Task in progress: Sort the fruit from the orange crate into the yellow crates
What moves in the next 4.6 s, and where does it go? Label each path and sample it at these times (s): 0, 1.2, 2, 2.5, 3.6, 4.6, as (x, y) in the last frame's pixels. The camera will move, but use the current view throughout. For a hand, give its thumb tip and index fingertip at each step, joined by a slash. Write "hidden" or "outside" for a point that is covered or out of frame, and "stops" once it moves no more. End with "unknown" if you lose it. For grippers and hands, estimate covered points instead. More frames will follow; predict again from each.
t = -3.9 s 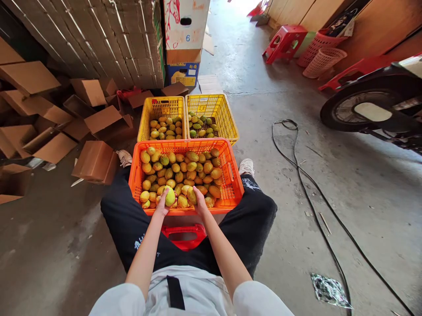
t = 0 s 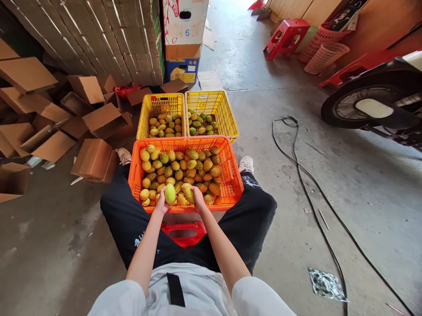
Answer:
left hand: (166, 186)/(171, 187) (169, 186)/(169, 186) (176, 188)/(173, 189) (169, 184)/(176, 187) stops

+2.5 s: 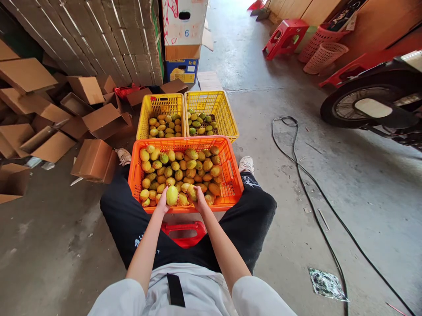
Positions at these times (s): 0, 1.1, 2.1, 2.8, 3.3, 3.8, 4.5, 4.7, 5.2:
right hand: (193, 184)/(190, 188) (192, 186)/(190, 188) (186, 188)/(189, 187) (189, 185)/(189, 187) (185, 189)/(188, 187) (188, 185)/(187, 189) (190, 187)/(191, 187) (191, 186)/(190, 188) (183, 188)/(190, 187)

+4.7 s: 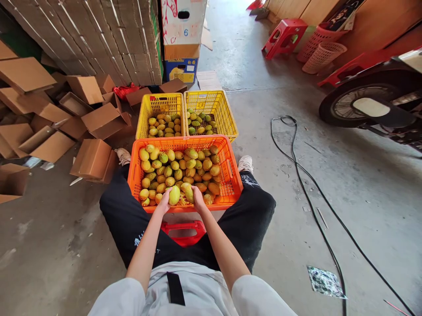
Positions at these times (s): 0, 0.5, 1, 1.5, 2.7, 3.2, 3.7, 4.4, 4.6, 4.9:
yellow-green mango: (174, 195) (172, 194) (171, 194) (169, 193) (172, 194) (169, 194) (164, 142) hidden hidden hidden
yellow mango: (189, 193) (189, 191) (189, 193) (189, 193) (192, 191) (199, 124) hidden hidden hidden hidden
left hand: (173, 187)/(177, 187) (171, 185)/(175, 188) (173, 186)/(172, 187) (166, 186)/(171, 187) (171, 185)/(175, 188) (166, 187)/(169, 187) (155, 140)/(161, 136) (154, 157)/(157, 156) (158, 157)/(165, 154) (159, 153)/(163, 152)
right hand: (191, 186)/(189, 188) (183, 188)/(190, 187) (188, 187)/(189, 186) (191, 186)/(188, 187) (191, 181)/(191, 183) (205, 145)/(201, 145) (188, 201)/(189, 203) stops

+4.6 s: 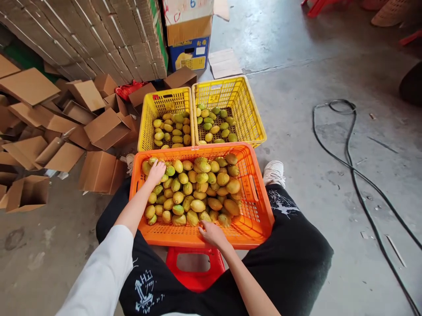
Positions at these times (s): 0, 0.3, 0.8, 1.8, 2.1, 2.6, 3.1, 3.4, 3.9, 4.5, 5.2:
large yellow mango: hidden hidden hidden (156, 168) (178, 189) (201, 203) (204, 219) (206, 228) (208, 226) (206, 224) (208, 222)
small yellow-green mango: hidden hidden hidden hidden (184, 213) (191, 233) (177, 232) (167, 227) stops
left hand: (161, 171)/(169, 166) (162, 165)/(167, 162) (160, 166)/(167, 163) (161, 172)/(151, 166) (183, 192)/(170, 185) (187, 217)/(184, 216) (181, 228)/(179, 223) (166, 219)/(166, 216) (165, 217)/(171, 216) (166, 215)/(170, 213) (170, 219)/(167, 217)
right hand: (200, 226)/(200, 226) (200, 227)/(199, 225) (199, 226)/(198, 225) (197, 219)/(194, 218) (199, 199)/(195, 193) (211, 202)/(203, 191) unknown

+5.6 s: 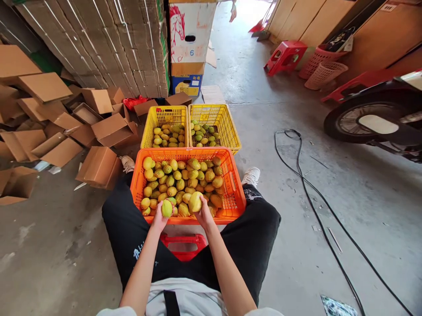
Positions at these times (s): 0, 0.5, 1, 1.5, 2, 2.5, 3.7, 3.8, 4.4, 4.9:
left hand: (164, 199)/(167, 199) (174, 198)/(170, 198) (169, 196)/(173, 195) (174, 199)/(171, 200) (168, 198)/(174, 196) (172, 198)/(174, 200) (177, 201)/(172, 201) (177, 201)/(172, 201) (171, 195)/(177, 198) (178, 202)/(173, 201)
right hand: (199, 194)/(196, 195) (194, 198)/(194, 197) (201, 196)/(196, 196) (192, 201)/(193, 197) (198, 198)/(192, 199) (196, 198)/(194, 198) (194, 198)/(193, 198) stops

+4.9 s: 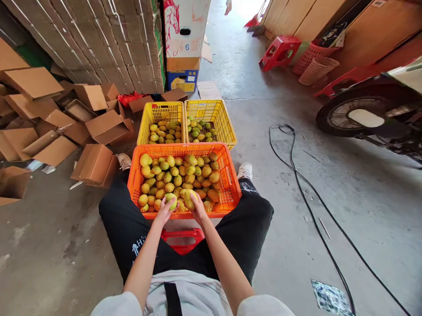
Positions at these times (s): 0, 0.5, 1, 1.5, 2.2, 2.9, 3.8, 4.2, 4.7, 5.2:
left hand: (176, 198)/(171, 196) (166, 193)/(172, 194) (164, 192)/(171, 194) (173, 195)/(169, 195) (172, 193)/(172, 193) (171, 193)/(174, 194) (174, 194)/(171, 195) (170, 192)/(171, 195) stops

